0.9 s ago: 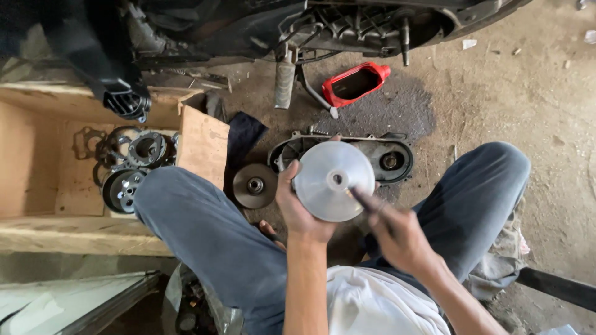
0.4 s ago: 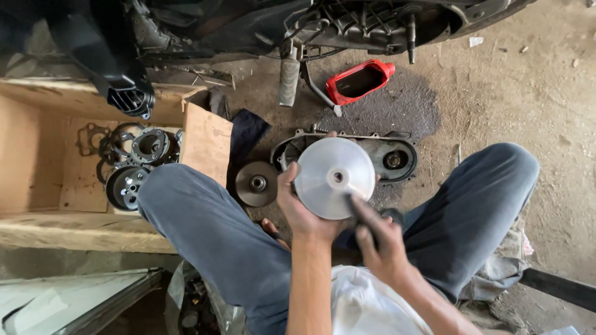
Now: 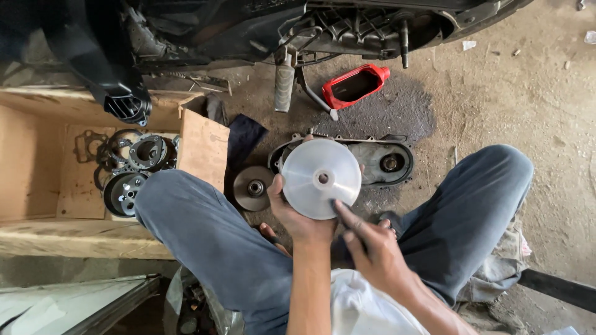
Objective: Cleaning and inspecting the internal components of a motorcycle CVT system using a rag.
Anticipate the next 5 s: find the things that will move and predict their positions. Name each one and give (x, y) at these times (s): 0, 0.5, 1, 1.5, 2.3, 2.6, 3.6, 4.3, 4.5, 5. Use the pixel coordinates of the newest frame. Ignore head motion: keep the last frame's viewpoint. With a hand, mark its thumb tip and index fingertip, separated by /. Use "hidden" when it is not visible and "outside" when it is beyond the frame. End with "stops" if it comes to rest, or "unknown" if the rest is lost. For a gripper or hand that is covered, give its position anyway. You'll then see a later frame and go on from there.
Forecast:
silver conical CVT pulley disc: (321, 179) (321, 177) (312, 176) (324, 177) (328, 176) (325, 176) (336, 183) (343, 182) (349, 181) (339, 181)
small dark folded abrasive cloth: (343, 214) (362, 190) (334, 207) (350, 189) (347, 198) (345, 198) (374, 170) (377, 175) (375, 190) (362, 205)
left hand: (280, 179)/(305, 142) (278, 185)/(302, 144) (269, 189)/(289, 152) (280, 190)/(301, 144) (286, 176)/(298, 145) (275, 168)/(292, 147) (294, 159)/(313, 141) (302, 162)/(320, 139) (300, 169)/(342, 141) (299, 176)/(334, 132)
right hand: (352, 230)/(342, 201) (365, 212)/(360, 179) (349, 227)/(336, 195) (354, 213)/(350, 179) (349, 214)/(335, 183) (351, 214)/(337, 184) (392, 181)/(364, 155) (394, 185)/(369, 153) (385, 208)/(371, 178) (379, 223)/(366, 190)

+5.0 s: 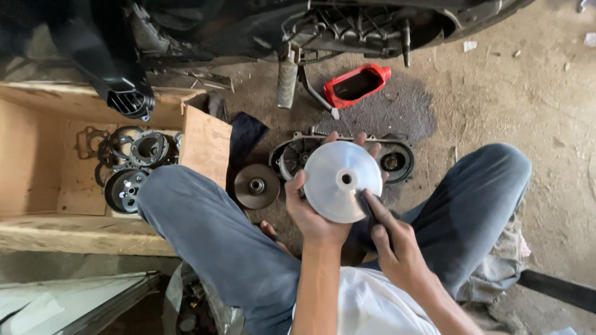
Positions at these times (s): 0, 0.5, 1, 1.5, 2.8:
small dark folded abrasive cloth: (366, 207) (371, 193) (372, 195) (353, 210) (371, 190)
left hand: (303, 176)/(339, 132) (299, 167)/(329, 135) (300, 187)/(338, 140) (293, 176)/(327, 136) (306, 172)/(350, 144)
right hand: (382, 224)/(370, 191) (382, 212)/(372, 178) (373, 220)/(372, 181) (362, 231)/(352, 194) (380, 211)/(365, 177)

